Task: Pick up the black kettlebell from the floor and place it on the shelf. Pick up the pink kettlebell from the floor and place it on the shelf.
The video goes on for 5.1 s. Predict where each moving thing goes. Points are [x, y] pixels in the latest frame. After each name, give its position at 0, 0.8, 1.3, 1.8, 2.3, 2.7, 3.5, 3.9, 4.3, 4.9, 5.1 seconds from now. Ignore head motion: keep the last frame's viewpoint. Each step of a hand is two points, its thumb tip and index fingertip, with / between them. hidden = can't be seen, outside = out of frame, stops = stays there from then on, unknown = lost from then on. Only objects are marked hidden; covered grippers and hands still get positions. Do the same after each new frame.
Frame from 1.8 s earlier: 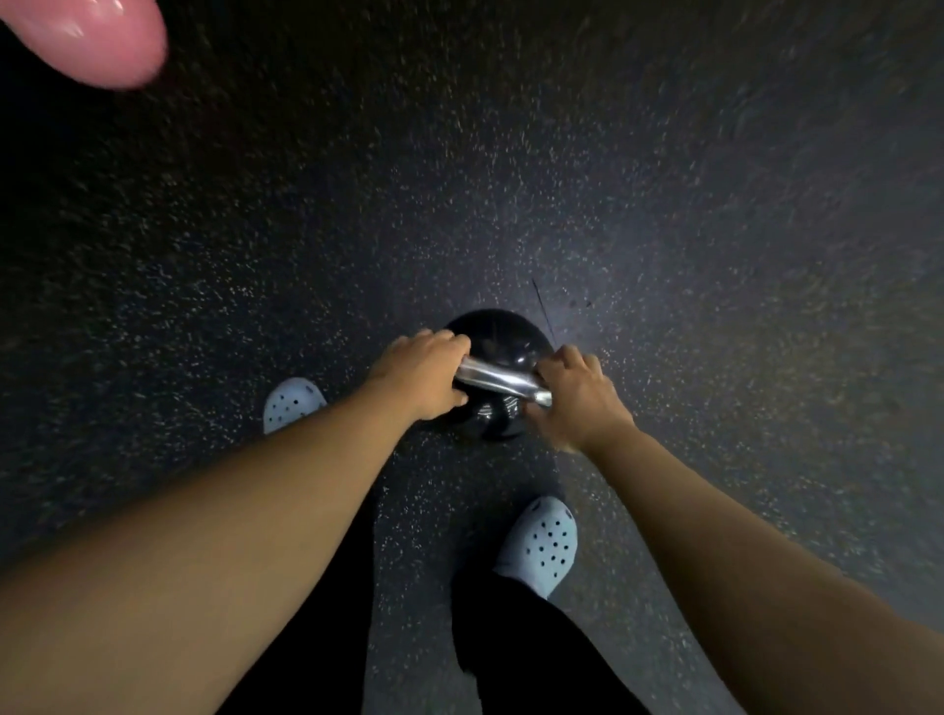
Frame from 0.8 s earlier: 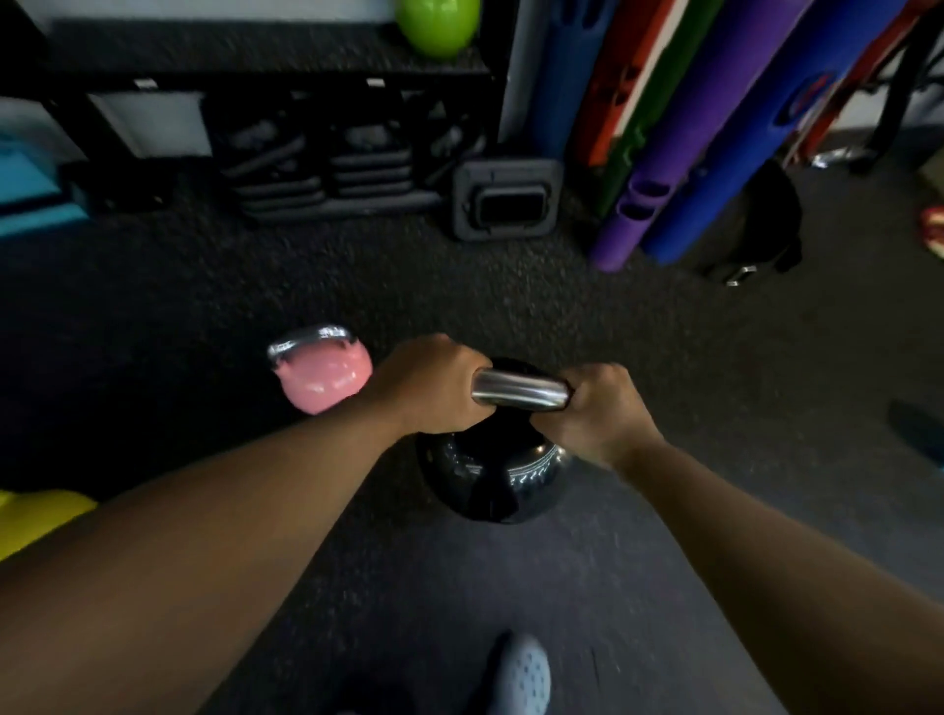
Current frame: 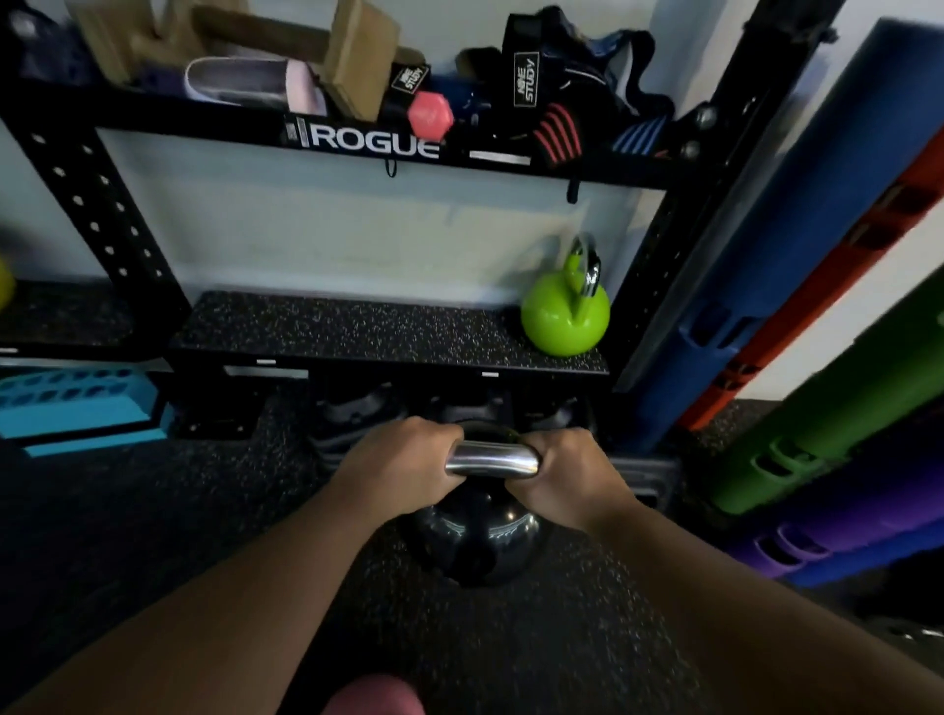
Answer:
black kettlebell: [478, 513] [466, 307] [468, 308] [471, 292] stops
pink kettlebell: [373, 697] [373, 697] [373, 697] [373, 697] [373, 697] outside [353, 587] [307, 399] [289, 307] [299, 299] [299, 298]
left hand: [460, 467]/[445, 468] [448, 273]/[449, 264] [457, 265]/[453, 251] [376, 334]/[368, 288] [278, 656]/[294, 610] outside [312, 547]/[303, 547] [269, 357]/[265, 354] [248, 268]/[245, 263] [264, 235]/[260, 229] [265, 234]/[260, 224]
right hand: [515, 477]/[518, 483] [488, 275]/[486, 270] [486, 268]/[485, 257] [405, 311]/[400, 280] [357, 613]/[348, 593] outside [349, 544]/[359, 540] [305, 356]/[313, 358] [282, 269]/[283, 267] [297, 234]/[300, 229] [297, 233]/[301, 228]

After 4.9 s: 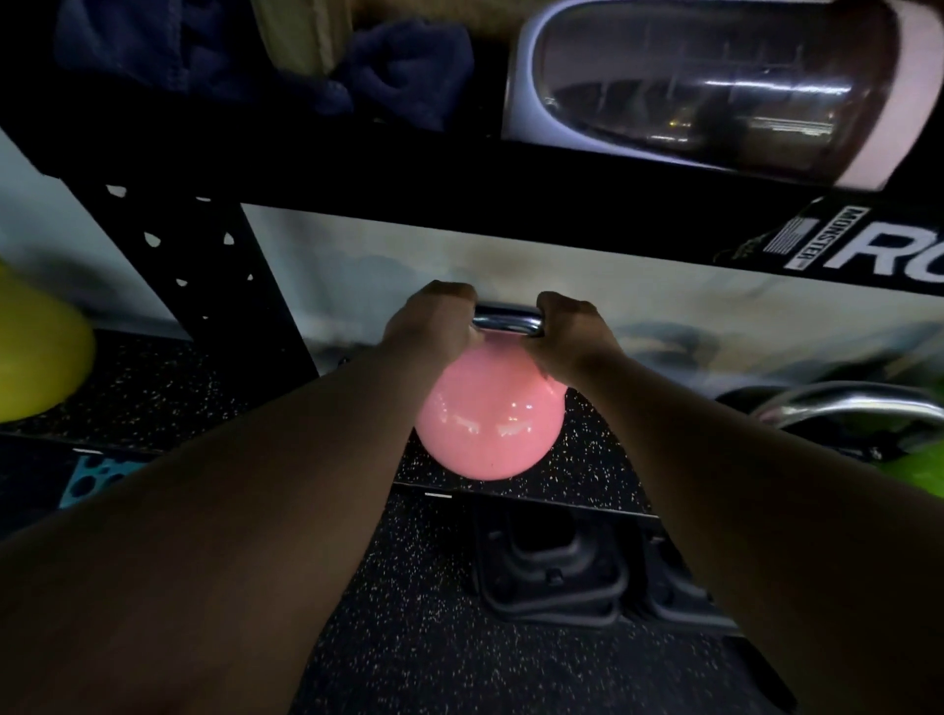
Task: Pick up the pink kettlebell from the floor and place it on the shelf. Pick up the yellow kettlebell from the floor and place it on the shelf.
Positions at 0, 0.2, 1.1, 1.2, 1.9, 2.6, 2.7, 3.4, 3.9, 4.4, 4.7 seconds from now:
yellow kettlebell: outside outside outside outside outside outside outside outside [135, 432] [177, 406] [185, 405]
left hand: [477, 333]/[465, 315] [477, 329]/[465, 307] outside outside unknown
right hand: [534, 335]/[535, 320] [534, 332]/[535, 318] [117, 671]/[74, 632] outside outside outside outside outside [21, 396]/[41, 387] [78, 327]/[76, 321] [83, 323]/[78, 318]

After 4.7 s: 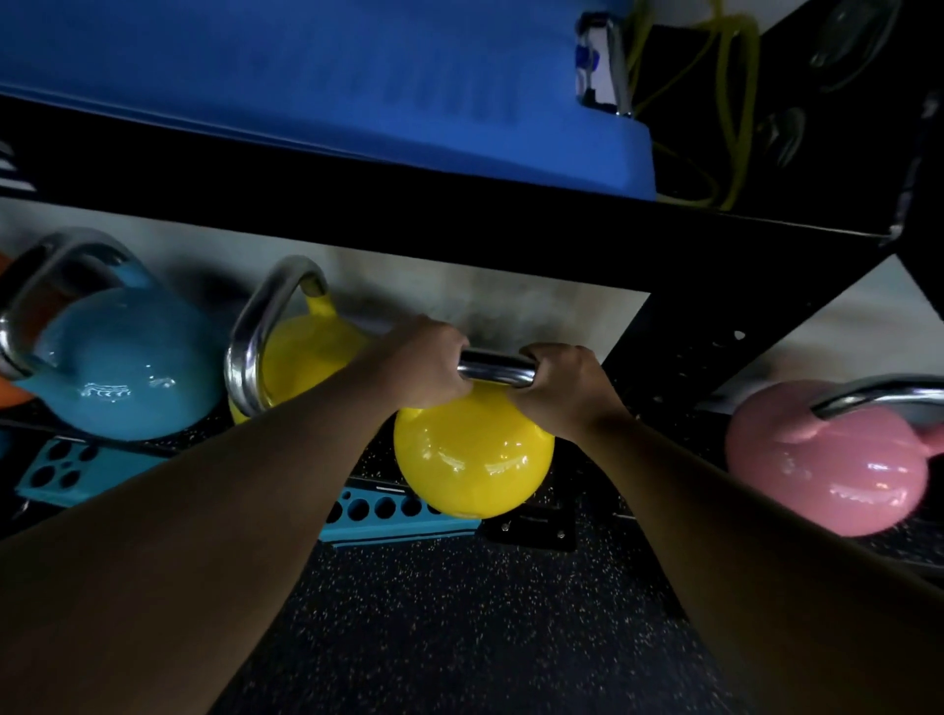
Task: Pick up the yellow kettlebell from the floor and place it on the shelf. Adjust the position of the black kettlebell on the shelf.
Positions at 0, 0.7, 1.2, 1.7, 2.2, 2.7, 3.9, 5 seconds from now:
left hand: [462, 381]/[459, 373] [595, 482]/[620, 422] outside outside outside outside outside outside
right hand: [518, 389]/[513, 383] [672, 499]/[665, 442] outside outside outside outside outside outside

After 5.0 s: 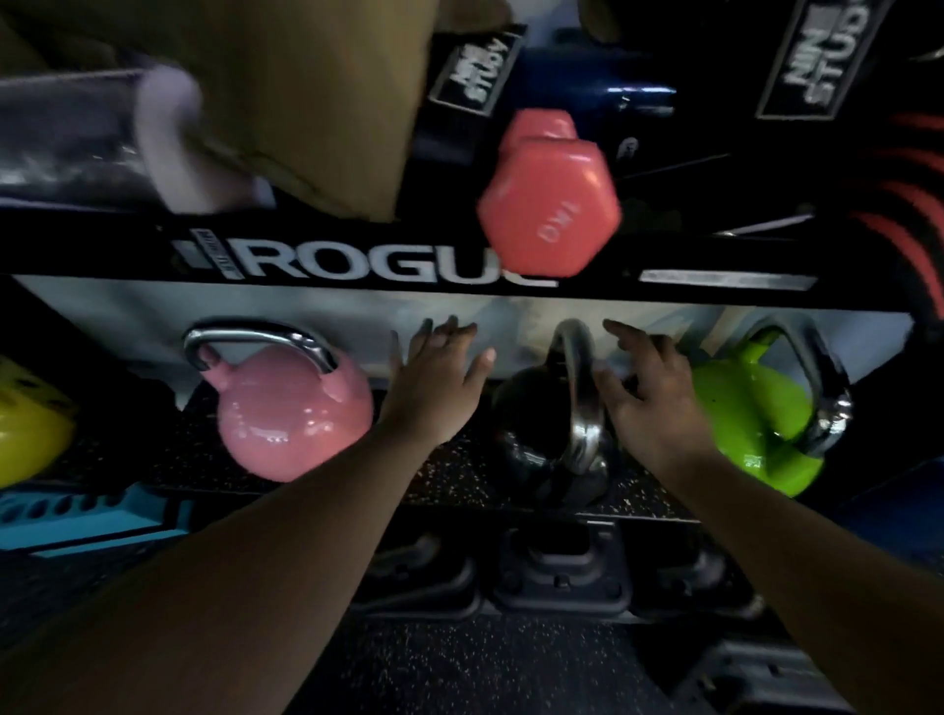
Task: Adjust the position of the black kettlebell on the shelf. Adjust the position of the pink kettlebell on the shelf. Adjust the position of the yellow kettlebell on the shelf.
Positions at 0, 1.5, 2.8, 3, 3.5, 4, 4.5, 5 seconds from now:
pink kettlebell: [291, 408] [284, 409] [262, 417] [265, 418] [262, 417] [251, 407] stops
left hand: [486, 350]/[472, 323] [217, 301]/[188, 299] [218, 296]/[256, 321] [216, 294]/[264, 319] [220, 299]/[259, 330] [182, 323]/[211, 326] outside/[23, 395] outside
right hand: [597, 367]/[605, 326] [237, 322]/[253, 343] [197, 346]/[216, 323] [203, 348]/[219, 325] [195, 349]/[217, 325] [186, 346]/[214, 324] [18, 384]/[28, 366] outside

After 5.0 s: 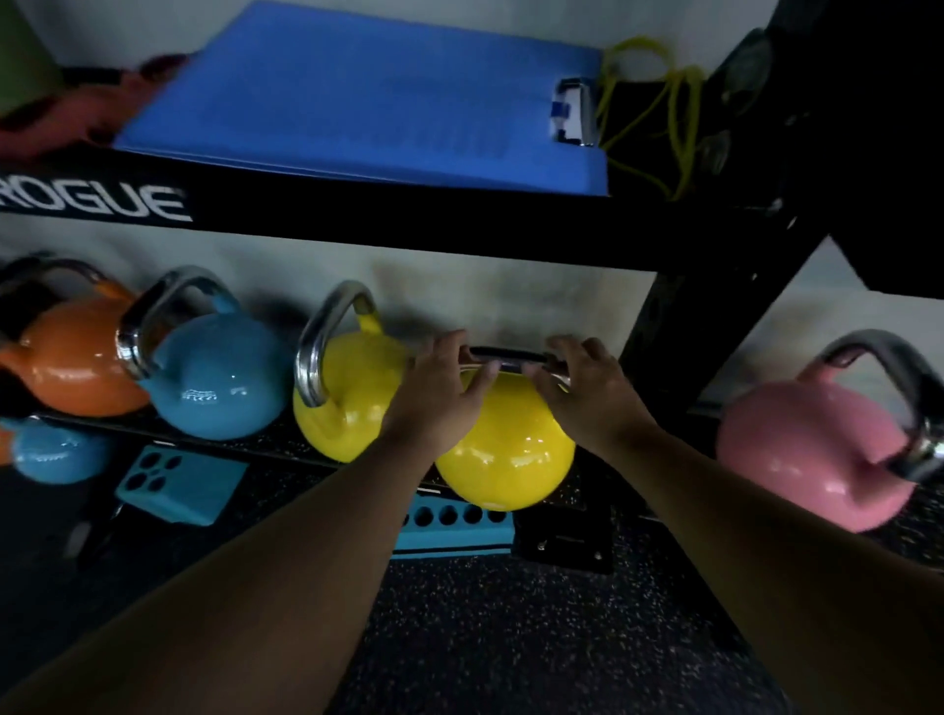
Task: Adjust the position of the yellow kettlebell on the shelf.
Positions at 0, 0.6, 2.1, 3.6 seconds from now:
yellow kettlebell: [504, 436] [507, 435] [516, 420] [505, 420]
left hand: [496, 363]/[468, 330] [494, 351]/[428, 365] [512, 303]/[522, 309] [511, 310]/[498, 324]
right hand: [529, 370]/[546, 349] [524, 350]/[536, 367] [525, 354]/[517, 331] [522, 358]/[513, 361]

